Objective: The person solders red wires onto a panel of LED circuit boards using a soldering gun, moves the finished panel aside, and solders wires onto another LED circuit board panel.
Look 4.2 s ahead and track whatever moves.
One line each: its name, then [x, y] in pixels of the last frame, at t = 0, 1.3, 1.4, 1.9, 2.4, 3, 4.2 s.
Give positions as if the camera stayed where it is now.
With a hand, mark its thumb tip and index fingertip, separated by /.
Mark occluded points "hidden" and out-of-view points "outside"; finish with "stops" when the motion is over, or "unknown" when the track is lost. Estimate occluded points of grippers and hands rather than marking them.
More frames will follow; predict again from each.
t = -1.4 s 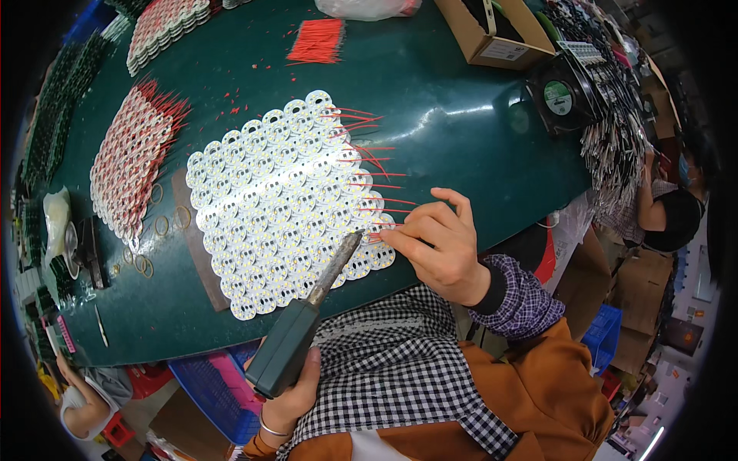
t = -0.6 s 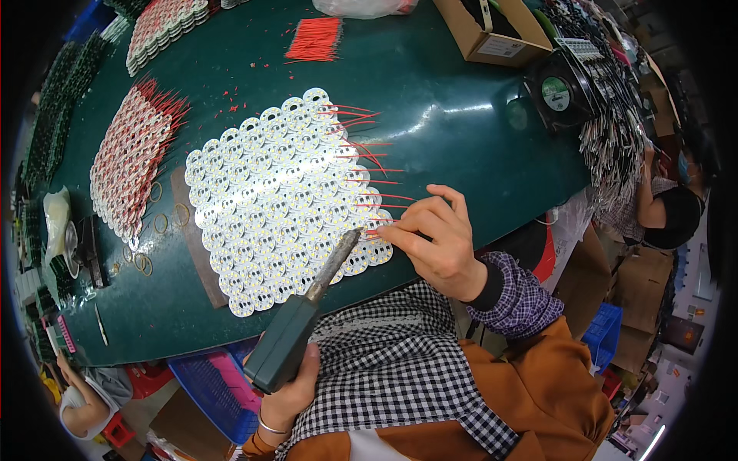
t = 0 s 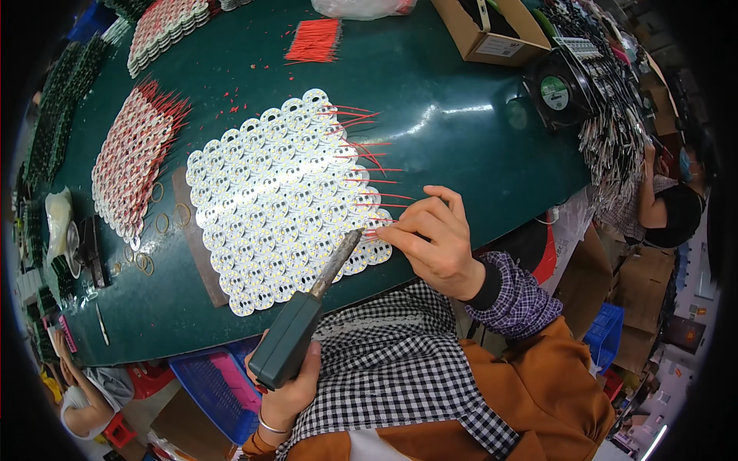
dark green soldering gun: [295, 325] [300, 334] [302, 333] [304, 331] [292, 339] [301, 338] [302, 340]
short red wire: [372, 233] [385, 242] [386, 243] [386, 243] [383, 253] stops
left hand: [307, 348]/[298, 329] [317, 358]/[304, 332] [319, 359]/[307, 333] [320, 354]/[308, 335] [308, 360]/[295, 337] [316, 360]/[305, 341] [315, 362]/[309, 347]

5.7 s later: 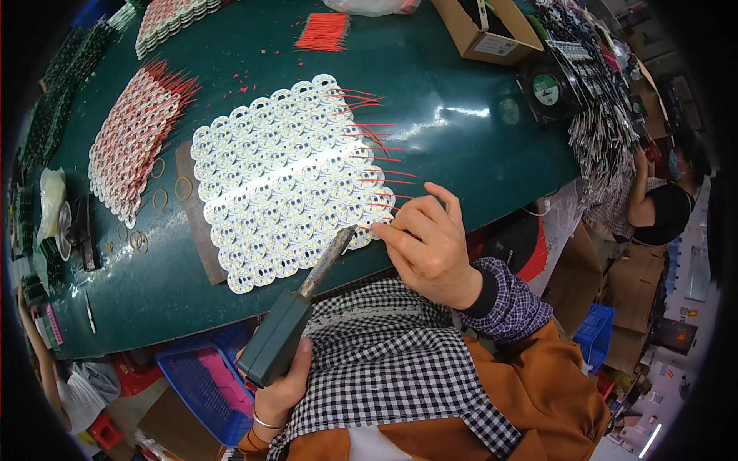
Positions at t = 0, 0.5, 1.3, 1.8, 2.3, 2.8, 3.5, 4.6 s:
dark green soldering gun: [285, 322] [274, 320] [258, 314] [253, 313] [250, 315] [240, 318] [284, 330] [281, 327]
short red wire: [368, 228] [393, 233] [393, 233] [393, 233] [393, 233] [393, 233] hidden hidden
few loose red wires: [374, 138] [374, 138] [371, 127] [373, 79] [359, 97] [372, 182] [364, 238] [364, 240]
left hand: [304, 346]/[295, 327] [298, 342]/[280, 315] [282, 333]/[262, 309] [280, 332]/[258, 308] [275, 334]/[252, 310] [272, 345]/[246, 310] [302, 352]/[290, 331] [301, 349]/[287, 331]
right hand: [390, 239]/[381, 230] [406, 177]/[404, 167] [383, 132]/[386, 127] [388, 85]/[385, 75] [369, 95]/[372, 91] [396, 194]/[391, 184] [388, 247]/[380, 241] [387, 249]/[379, 240]

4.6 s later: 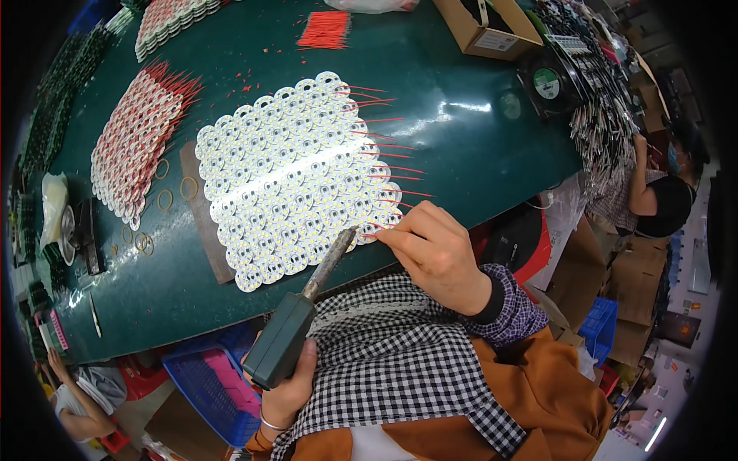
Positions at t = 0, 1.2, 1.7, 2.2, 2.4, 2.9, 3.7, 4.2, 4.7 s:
dark green soldering gun: [289, 325] [277, 340] [279, 315] [286, 311] [286, 311] [285, 312] [280, 310] [290, 304] [282, 310]
few loose red wires: [371, 235] [371, 237] [364, 210] [363, 211] [363, 212] [364, 212] [364, 200] stops
left hand: [310, 346]/[296, 329] [300, 357]/[287, 340] [300, 337]/[282, 313] [306, 333]/[291, 312] [303, 331]/[292, 316] [302, 331]/[289, 314] [302, 329]/[285, 302] [306, 324]/[293, 302] [304, 327]/[292, 309]
right hand: [395, 244]/[387, 235] [395, 245]/[388, 236] [386, 219]/[381, 211] [384, 221]/[380, 213] [385, 221]/[380, 213] [385, 221]/[380, 213] [384, 211]/[381, 203] [377, 207]/[379, 204] [380, 206]/[379, 203]

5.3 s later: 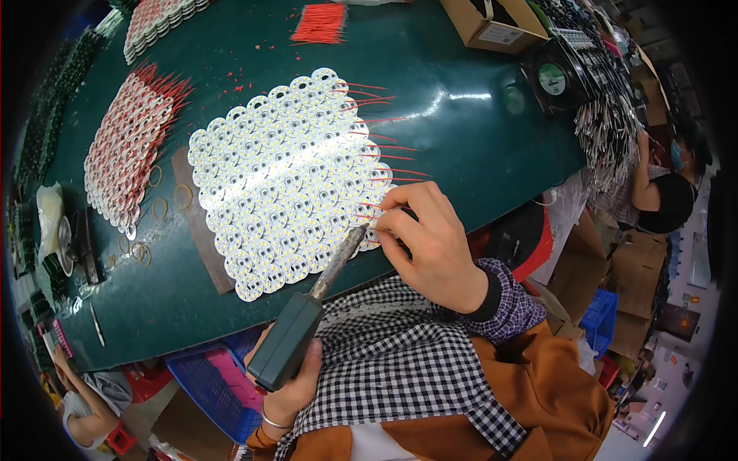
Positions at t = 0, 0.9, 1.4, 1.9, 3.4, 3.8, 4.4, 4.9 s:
dark green soldering gun: [295, 325] [280, 333] [153, 371] hidden [134, 219] [147, 200] [229, 176] [246, 168]
small bunch of red wires: hidden hidden hidden hidden [314, 17] [333, 51] [319, 101] [319, 102]
left hand: [312, 345]/[300, 326] [299, 352]/[282, 335] unknown
right hand: [385, 234]/[390, 227] [385, 230]/[387, 226] [394, 217]/[399, 211] [331, 16]/[329, 16] [325, 21]/[325, 21] [358, 72]/[358, 71] [341, 109]/[327, 96] [343, 111]/[327, 93]

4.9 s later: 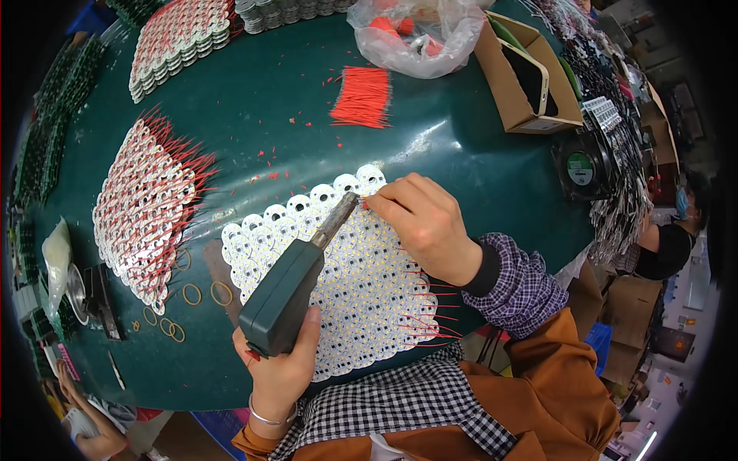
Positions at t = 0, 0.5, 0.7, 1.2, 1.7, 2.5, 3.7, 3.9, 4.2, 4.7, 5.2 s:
dark green soldering gun: [293, 277] [297, 278] [274, 288] [282, 295] [291, 293] [293, 308] [281, 319] [290, 317] [298, 316] [299, 315] [280, 326]
small bunch of red wires: [364, 204] [364, 205] [365, 205] [362, 213] [359, 213] [370, 228] [369, 236] [366, 236] [366, 236] stops
left hand: [314, 311]/[301, 302] [319, 313]/[308, 306] [303, 320]/[288, 307] [301, 328]/[283, 305] [313, 325]/[300, 320] [315, 338]/[301, 328] [301, 350]/[283, 330] [307, 348]/[289, 326] [322, 345]/[307, 339] [322, 345]/[309, 342] [299, 354]/[281, 336]
right hand: [387, 215]/[374, 198] [386, 216]/[378, 201] [386, 217]/[377, 202] [382, 225]/[375, 210] [380, 224]/[371, 209] [392, 236]/[383, 226] [388, 243]/[381, 235] [387, 245]/[377, 234] [388, 247]/[378, 234] [386, 246]/[380, 235] [395, 247]/[386, 238]

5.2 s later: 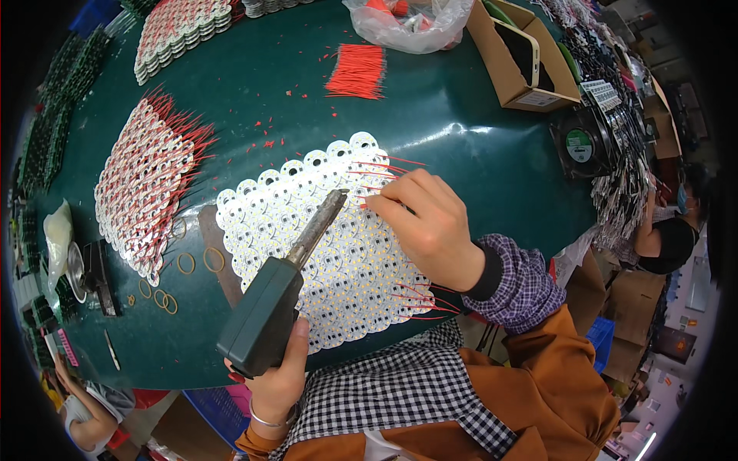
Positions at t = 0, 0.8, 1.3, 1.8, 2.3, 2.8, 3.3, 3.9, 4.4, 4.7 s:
dark green soldering gun: [271, 295] [300, 296] [277, 308] [294, 307] [297, 305] [296, 303] [280, 315] [304, 320] [309, 318] [292, 331]
small bunch of red wires: [363, 205] [374, 216] [373, 216] [368, 222] [368, 223] [367, 222] [368, 223] [381, 236] stops
left hand: [289, 325]/[272, 305] [324, 331]/[312, 319] [299, 335]/[281, 315] [315, 336]/[301, 327] [320, 336]/[307, 327] [316, 333]/[302, 326] [309, 341]/[294, 329] [327, 349]/[311, 334] [328, 348]/[315, 336] [315, 358]/[298, 337]
right hand: [389, 213]/[379, 202] [398, 224]/[387, 213] [397, 224]/[388, 213] [392, 232]/[381, 223] [393, 232]/[381, 223] [389, 234]/[383, 224] [389, 235]/[383, 225] [404, 248]/[393, 239] stops

